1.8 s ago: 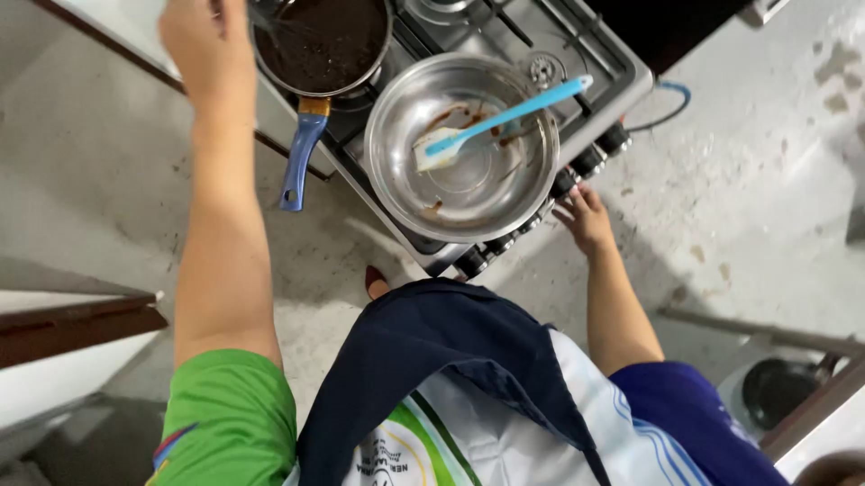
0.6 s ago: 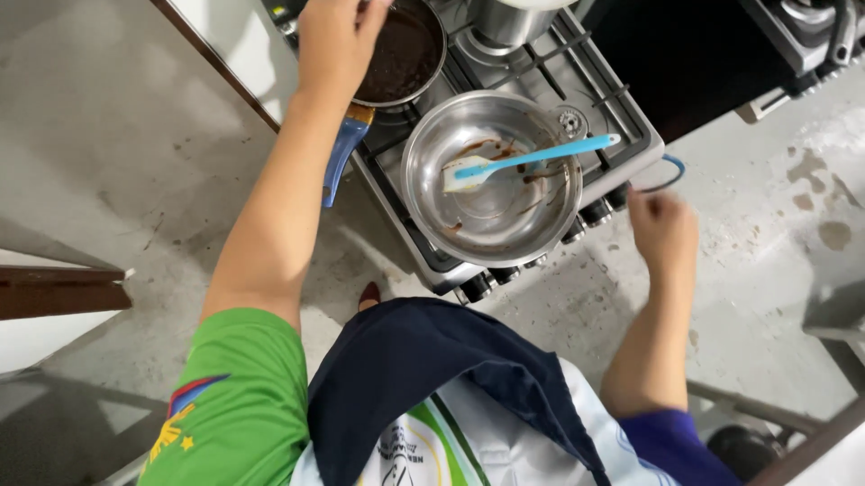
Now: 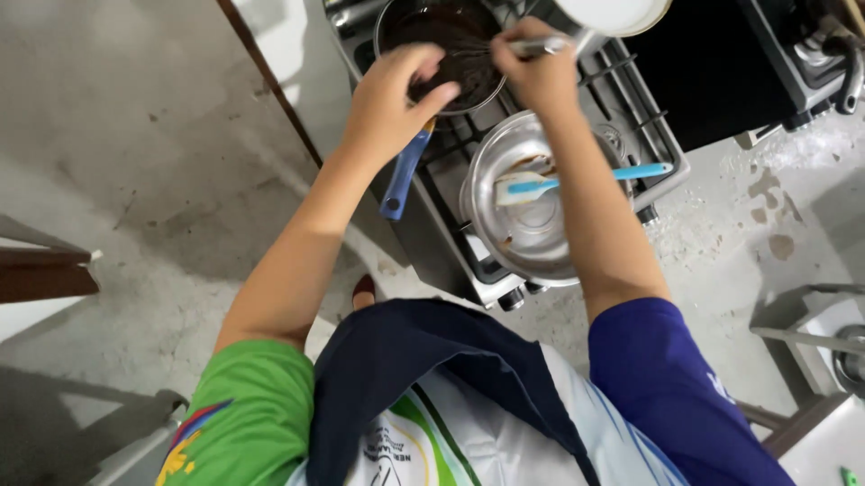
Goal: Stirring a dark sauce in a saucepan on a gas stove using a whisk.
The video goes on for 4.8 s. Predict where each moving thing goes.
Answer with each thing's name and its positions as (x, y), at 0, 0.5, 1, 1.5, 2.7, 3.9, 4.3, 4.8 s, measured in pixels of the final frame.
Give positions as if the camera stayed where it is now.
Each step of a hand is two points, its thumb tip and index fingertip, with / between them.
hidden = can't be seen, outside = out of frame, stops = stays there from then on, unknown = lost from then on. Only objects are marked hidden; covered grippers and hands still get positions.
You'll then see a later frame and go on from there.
metal wire whisk: (500, 50) (454, 54) (466, 19) (433, 3) (451, 28) (451, 38) (446, 35) (457, 45)
saucepan with blue handle: (442, 51) (452, 49) (458, 51) (455, 43) (465, 46) (459, 46) (461, 44) (467, 54)
left hand: (458, 99)/(438, 62) (402, 147)/(422, 172) (397, 146)/(409, 172) stops
right hand: (495, 44)/(504, 42) (443, 46)/(464, 56) (461, 4)/(473, 15) outside (435, 12)/(449, 22) (441, 29)/(459, 37) (432, 22)/(446, 28) (451, 36)/(462, 45)

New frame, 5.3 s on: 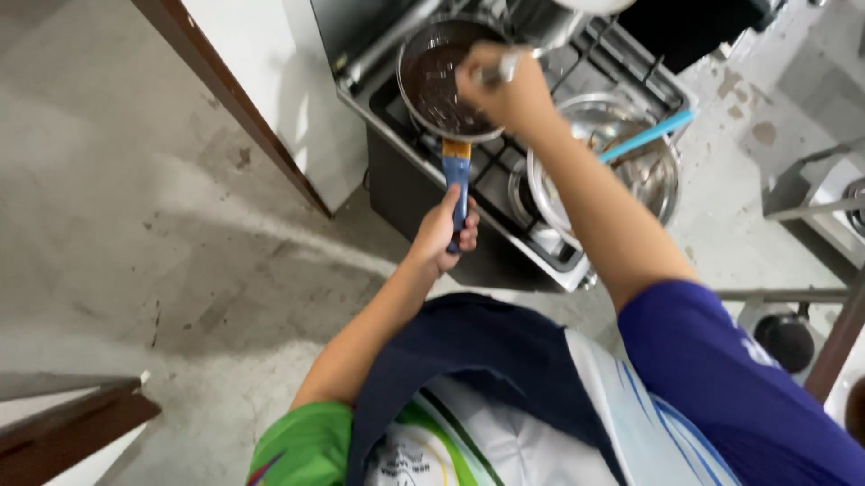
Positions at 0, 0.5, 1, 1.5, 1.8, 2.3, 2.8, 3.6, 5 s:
metal wire whisk: (478, 81) (479, 53) (486, 86) (491, 67) (498, 71) (505, 100) (518, 94) (488, 56) (483, 91)
right hand: (459, 78)/(469, 74) (473, 46)/(484, 47) (478, 79)/(493, 80) (483, 59)/(495, 60) (493, 63)/(500, 61) (493, 95)/(500, 95) (516, 91)/(525, 89) (485, 51)/(491, 50) (470, 88)/(486, 89)

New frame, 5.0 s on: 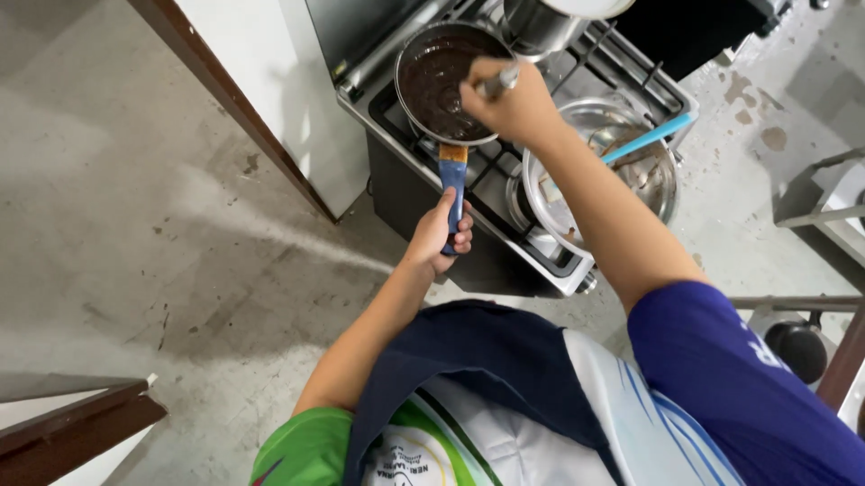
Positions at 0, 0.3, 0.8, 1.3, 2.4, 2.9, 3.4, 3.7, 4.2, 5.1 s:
metal wire whisk: (476, 94) (475, 100) (492, 78) (499, 116) (472, 109) (501, 95) (475, 98) (478, 113) (511, 97) (487, 89)
right hand: (463, 92)/(479, 93) (464, 100)/(487, 104) (488, 73)/(496, 74) (489, 127)/(506, 108) (493, 133)/(496, 120) (515, 128)/(524, 121) (495, 125)/(500, 111) (498, 132)/(499, 114) (522, 124)/(527, 117) (506, 108)/(513, 105)

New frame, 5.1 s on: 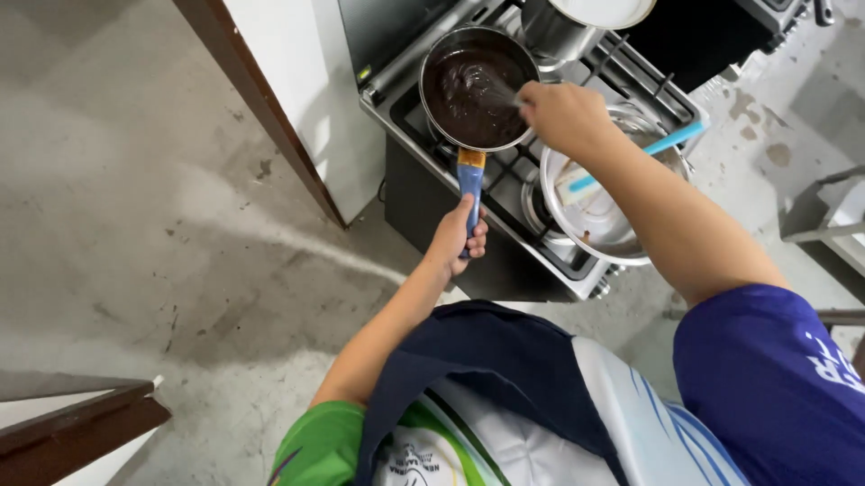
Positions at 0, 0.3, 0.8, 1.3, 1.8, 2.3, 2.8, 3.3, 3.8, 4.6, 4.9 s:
metal wire whisk: (508, 97) (498, 111) (522, 95) (504, 120) (533, 96) (518, 90) (537, 115) (505, 76) (547, 58) (561, 107) (559, 104)
right hand: (527, 116)/(533, 112) (515, 125)/(519, 119) (532, 111)/(536, 114) (525, 127)/(532, 133) (541, 125)/(547, 123) (535, 114)/(531, 104) (548, 134)/(545, 126) (531, 95)/(517, 74) (579, 68)/(588, 65) (593, 98)/(608, 104) (603, 102)/(606, 87)

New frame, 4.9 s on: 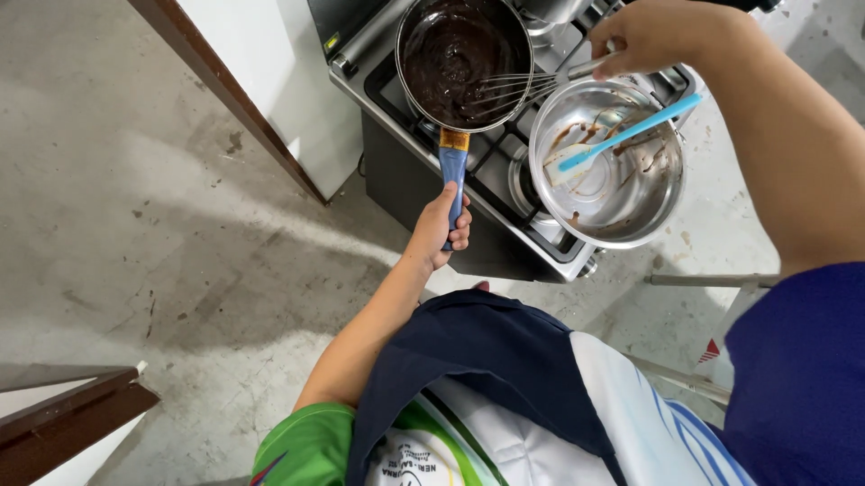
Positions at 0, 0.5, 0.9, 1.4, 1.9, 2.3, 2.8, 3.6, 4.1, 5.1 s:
metal wire whisk: (547, 80) (488, 92) (517, 64) (498, 111) (500, 93) (504, 117) (484, 91) (477, 92) (482, 78) (515, 115)
right hand: (595, 77)/(597, 59) (520, 112)/(530, 110) (544, 82)/(550, 64) (538, 130)/(524, 102) (525, 120)/(523, 94) (534, 138)/(531, 118) (514, 123)/(509, 101) (501, 117)/(493, 104) (505, 109)/(499, 87) (528, 140)/(532, 129)

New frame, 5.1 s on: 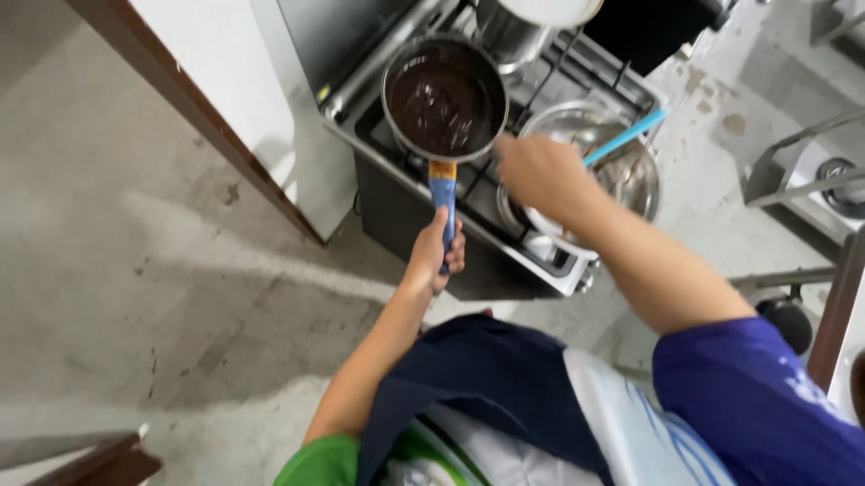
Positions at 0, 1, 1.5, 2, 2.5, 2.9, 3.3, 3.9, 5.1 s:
metal wire whisk: (492, 138) (557, 112) (522, 112) (564, 90) (534, 118) (556, 97) (522, 125) (527, 111) (498, 64)
saucepan with blue handle: (445, 97) (474, 87) (492, 90) (496, 92) (499, 90) (489, 95) (483, 94) (469, 94) (461, 98)
left hand: (442, 209)/(457, 226) (462, 208)/(477, 224) (479, 209)/(489, 219) (484, 213)/(497, 224) (487, 210)/(499, 222) (479, 210)/(492, 222) (475, 209)/(489, 220) (467, 206)/(482, 218) (458, 207)/(472, 220)
right hand: (507, 159)/(510, 149) (591, 124)/(579, 107) (555, 131)/(544, 113) (590, 107)/(582, 92) (568, 134)/(555, 121) (586, 114)/(578, 100) (549, 138)/(537, 125) (561, 123)/(555, 110) (535, 66)/(533, 62)

